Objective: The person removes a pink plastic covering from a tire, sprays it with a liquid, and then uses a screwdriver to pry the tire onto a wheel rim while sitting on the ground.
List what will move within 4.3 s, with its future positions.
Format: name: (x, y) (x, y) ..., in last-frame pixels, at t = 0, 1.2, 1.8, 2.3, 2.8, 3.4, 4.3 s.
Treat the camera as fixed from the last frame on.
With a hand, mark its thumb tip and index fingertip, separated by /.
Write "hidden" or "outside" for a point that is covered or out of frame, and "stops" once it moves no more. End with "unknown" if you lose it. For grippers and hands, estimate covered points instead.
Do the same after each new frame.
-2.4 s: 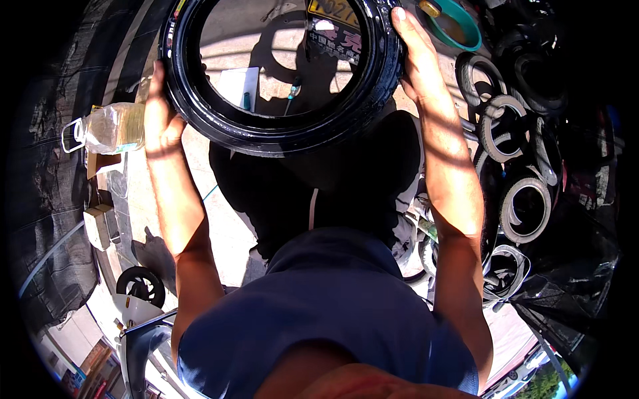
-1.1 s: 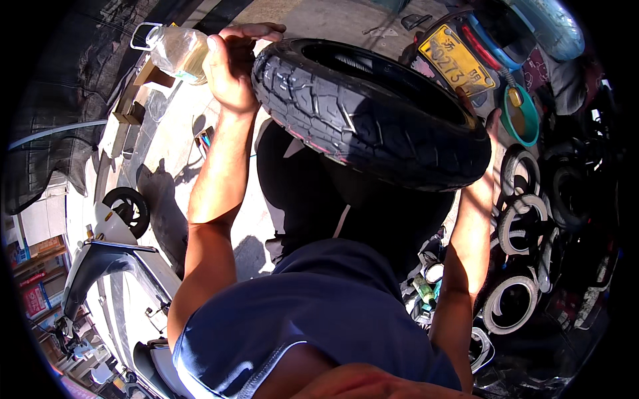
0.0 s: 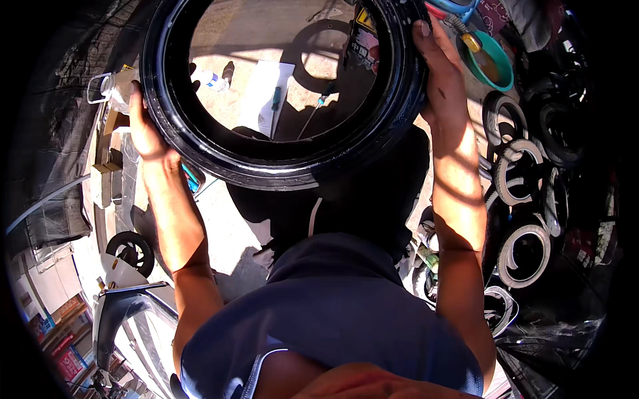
black rubber tire: (284, 68) (350, 105) (371, 113) (365, 96) (371, 113) (369, 116) (365, 109)
left hand: (128, 92)/(160, 68) (331, 113)/(348, 66) (348, 126)/(353, 94) (345, 108)/(341, 79) (342, 125)/(350, 92) (339, 116)/(349, 88) (338, 105)/(350, 80)
right hand: (422, 29)/(397, 8) (364, 119)/(360, 69) (378, 168)/(393, 160) (426, 215)/(433, 219) (436, 215)/(444, 212) (488, 250)/(487, 248) (398, 278)/(400, 278)

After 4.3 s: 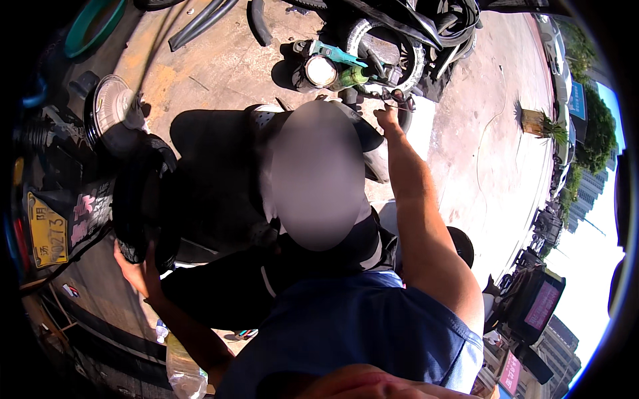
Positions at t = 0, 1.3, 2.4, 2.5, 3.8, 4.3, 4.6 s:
black rubber tire: (145, 204) (159, 236) (131, 216) (128, 210) (143, 105) (137, 102) (125, 104)
metal wheel rim with hub: (112, 114) (112, 114) (112, 114) (112, 114) (112, 114) (123, 122) (117, 132)
long tire lever with teal handle: hidden (189, 265) (233, 230) (229, 217) hidden hidden hidden
screwdriver with teal and black handle: (161, 218) (161, 218) hidden hidden (138, 52) hidden hidden
left hand: (147, 242)/(120, 236) (160, 227)/(142, 228) (146, 215)/(110, 212) (142, 211)/(108, 207) (157, 143)/(121, 142) (152, 91)/(117, 107) (149, 94)/(112, 100)
right hand: (372, 112)/(373, 108) (201, 253)/(198, 253) (237, 202)/(233, 199) (235, 175)/(231, 171) (144, 52)/(132, 53) (112, 108)/(102, 122) (110, 121)/(101, 131)

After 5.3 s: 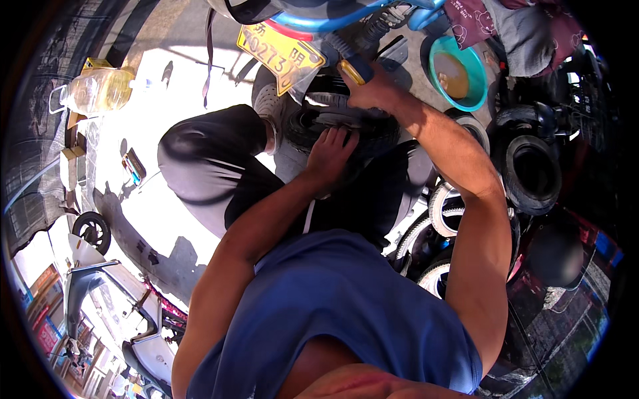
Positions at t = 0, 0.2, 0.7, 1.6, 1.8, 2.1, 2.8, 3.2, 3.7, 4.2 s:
black rubber tire: (344, 135) (344, 140) (347, 136) (349, 143) (348, 143) (347, 139) (367, 130) (362, 129) (368, 128) (368, 127)
metal wheel rim with hub: (334, 108) (334, 113) (333, 110) (339, 116) (340, 116) (339, 118) (374, 106) (365, 105) (370, 102) (370, 101)
long tire lever with teal handle: hidden hidden hidden hidden hidden hidden hidden hidden (475, 125) (451, 100)
left hand: (347, 153)/(358, 131) (349, 156)/(361, 137) (348, 155)/(355, 128) (327, 137)/(306, 109) (325, 128)/(314, 110) (323, 126)/(314, 110) (334, 113)/(334, 92) (328, 118)/(327, 94) (341, 122)/(338, 91) (345, 120)/(339, 92)
right hand: (346, 96)/(341, 76) (346, 97)/(336, 82) (355, 110)/(339, 87) (354, 116)/(338, 99) (354, 115)/(342, 101) (353, 119)/(342, 103) (405, 142)/(409, 137) (389, 156)/(394, 153) (513, 146)/(514, 138) (492, 88)/(480, 84)

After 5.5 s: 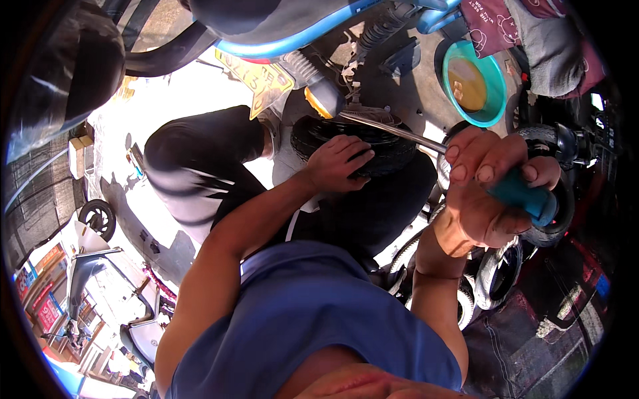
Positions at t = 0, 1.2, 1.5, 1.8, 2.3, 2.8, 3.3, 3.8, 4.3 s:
black rubber tire: (354, 148) (339, 148) (342, 144) (357, 145) (368, 135) (376, 113) (373, 106) (372, 106) (373, 126)
metal wheel rim with hub: (361, 120) (343, 128) (346, 124) (362, 116) (374, 113) (366, 131) (359, 130) (366, 127) (352, 141)
long tire lever with teal handle: (439, 150) (366, 117) (366, 89) (396, 118) (486, 156) (452, 156) (439, 155) (399, 153) (345, 174)
left hand: (363, 176)/(374, 153) (369, 184)/(374, 163) (366, 188)/(374, 163) (368, 182)/(375, 159) (375, 159)/(376, 128) (338, 129)/(333, 103) (353, 111)/(350, 82) (351, 114)/(358, 70) (346, 125)/(367, 95)
right hand: (521, 248)/(539, 173) (377, 94)/(390, 89) (370, 51)/(371, 57) (442, 87)/(439, 90) (566, 211)/(562, 203) (473, 153)/(482, 146) (445, 152)/(454, 147) (402, 168)/(411, 163) (331, 195)/(338, 199)

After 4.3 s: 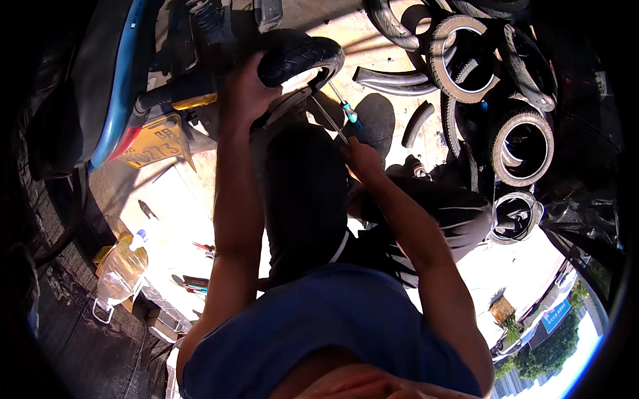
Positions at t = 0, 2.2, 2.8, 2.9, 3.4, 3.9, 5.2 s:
black rubber tire: (298, 66) (281, 46) (288, 49) (298, 50) (289, 49) (286, 56) (284, 53)
metal wheel rim with hub: (298, 95) hidden (294, 67) (301, 67) (293, 63) (290, 67) (289, 67)
long tire lever with teal handle: (333, 124) (261, 96) (256, 179) (260, 172) (331, 139) (299, 113) (322, 87)
left hand: (279, 90)/(262, 54) (250, 114)/(220, 98) (262, 109)/(233, 89) (258, 112)/(232, 91) (258, 119)/(230, 97) (252, 118)/(225, 99) (258, 118)/(226, 98)
right hand: (343, 150)/(352, 147) (289, 80)/(286, 75) (249, 209)/(255, 212) (246, 212)/(252, 213) (372, 186)/(380, 173) (315, 141)/(324, 135) (372, 112)/(362, 95)

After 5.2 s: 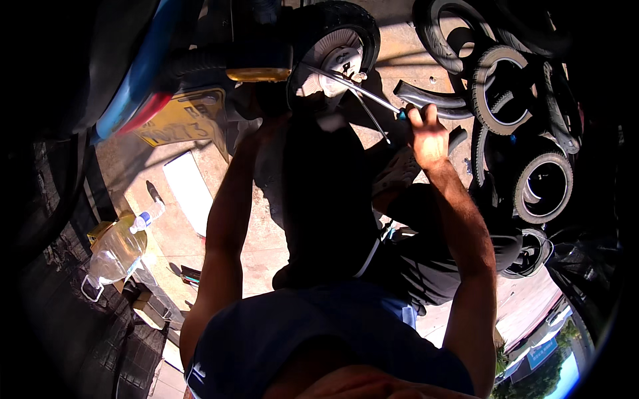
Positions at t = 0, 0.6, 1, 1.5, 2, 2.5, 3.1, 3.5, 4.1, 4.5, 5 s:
black rubber tire: (329, 52) (320, 41) (329, 44) (325, 45) (328, 46) (327, 48) (323, 48) (327, 49) (319, 44) (326, 45) (319, 50)
long tire lever with teal handle: (367, 95) (342, 79) (360, 112) (378, 135) (334, 99) (332, 96) (321, 96) (338, 83) (380, 40) (337, 18) (379, 48)
left hand: (292, 115)/(260, 87) (293, 103)/(275, 82) (299, 75)/(285, 59) (285, 74)/(281, 69) (291, 73)/(282, 67) (289, 75)/(263, 56) (282, 77)/(266, 61) (283, 75)/(266, 57) (286, 72)/(280, 69) (294, 61)/(286, 55) (298, 41)/(280, 31)
right hand: (414, 130)/(408, 111) (419, 132)/(396, 96) (415, 163)/(406, 123) (411, 206)/(422, 186) (343, 152)/(341, 148) (332, 154)/(332, 150) (324, 140)/(323, 137) (347, 123)/(358, 114) (449, 66)/(438, 52) outside (440, 90)/(435, 85)

